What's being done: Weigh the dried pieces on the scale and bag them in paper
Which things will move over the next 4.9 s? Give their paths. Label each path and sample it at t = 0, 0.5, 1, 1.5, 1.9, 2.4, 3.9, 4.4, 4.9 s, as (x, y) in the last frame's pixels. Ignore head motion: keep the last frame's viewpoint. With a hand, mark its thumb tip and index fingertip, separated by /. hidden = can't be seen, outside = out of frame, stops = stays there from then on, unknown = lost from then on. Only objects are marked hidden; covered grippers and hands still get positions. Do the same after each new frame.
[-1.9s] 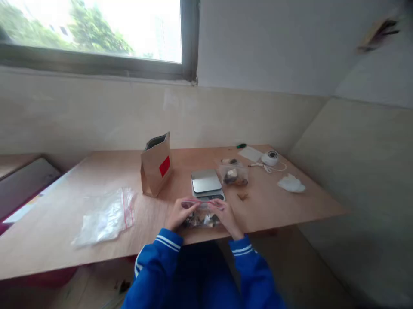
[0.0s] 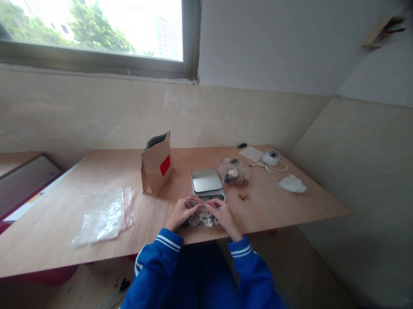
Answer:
clear zip bag of dried pieces: (203, 215) (203, 215) (203, 212) (203, 212) (203, 212) (202, 213) (236, 183) (239, 182) (242, 181)
small brown dried piece: (243, 196) (243, 196) (243, 196) (243, 196) (243, 196) (243, 196) (243, 196) (243, 196) (241, 186)
left hand: (202, 204)/(202, 204) (202, 205)/(202, 205) (192, 193)/(195, 206) (186, 191)/(189, 209) (183, 190)/(187, 211) (181, 191)/(190, 209) (175, 189)/(188, 200) stops
right hand: (206, 205)/(205, 205) (207, 205)/(206, 207) (212, 200)/(206, 202) (220, 197)/(209, 202) (219, 197)/(209, 202) (221, 197)/(209, 203) (237, 177)/(235, 181) (239, 166)/(239, 169) (239, 188)/(243, 179)

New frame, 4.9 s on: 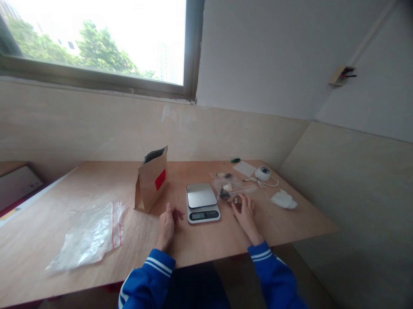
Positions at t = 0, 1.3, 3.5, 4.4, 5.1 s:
clear zip bag of dried pieces: (237, 194) (237, 194) (257, 200) (233, 195) (233, 195)
brown paper pouch with red label: (152, 181) (152, 181) (152, 180) (158, 183) (175, 200)
small brown dried piece: (236, 202) (204, 198) stops
left hand: (169, 204)/(183, 215) (162, 205)/(177, 214) (147, 207)/(137, 202) (148, 203)/(140, 192) (144, 215)/(149, 197)
right hand: (234, 203)/(237, 194) (208, 202)/(204, 194) (250, 198)/(258, 192) (198, 199)/(193, 185) unknown

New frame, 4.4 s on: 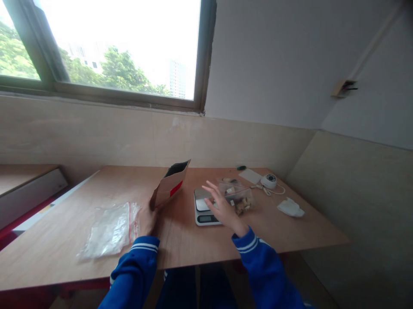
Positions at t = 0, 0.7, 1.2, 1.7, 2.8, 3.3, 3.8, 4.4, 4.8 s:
brown paper pouch with red label: (170, 186) (184, 202) (184, 205) (181, 200) (181, 198) (177, 192) (172, 187) stops
handful of brown dried pieces: hidden hidden hidden hidden (197, 194) (211, 188) (209, 191) (207, 192) (205, 193)
left hand: (160, 204)/(154, 194) (156, 214)/(161, 198) (162, 213)/(161, 199) (160, 212)/(158, 198) (165, 211)/(161, 199) unknown

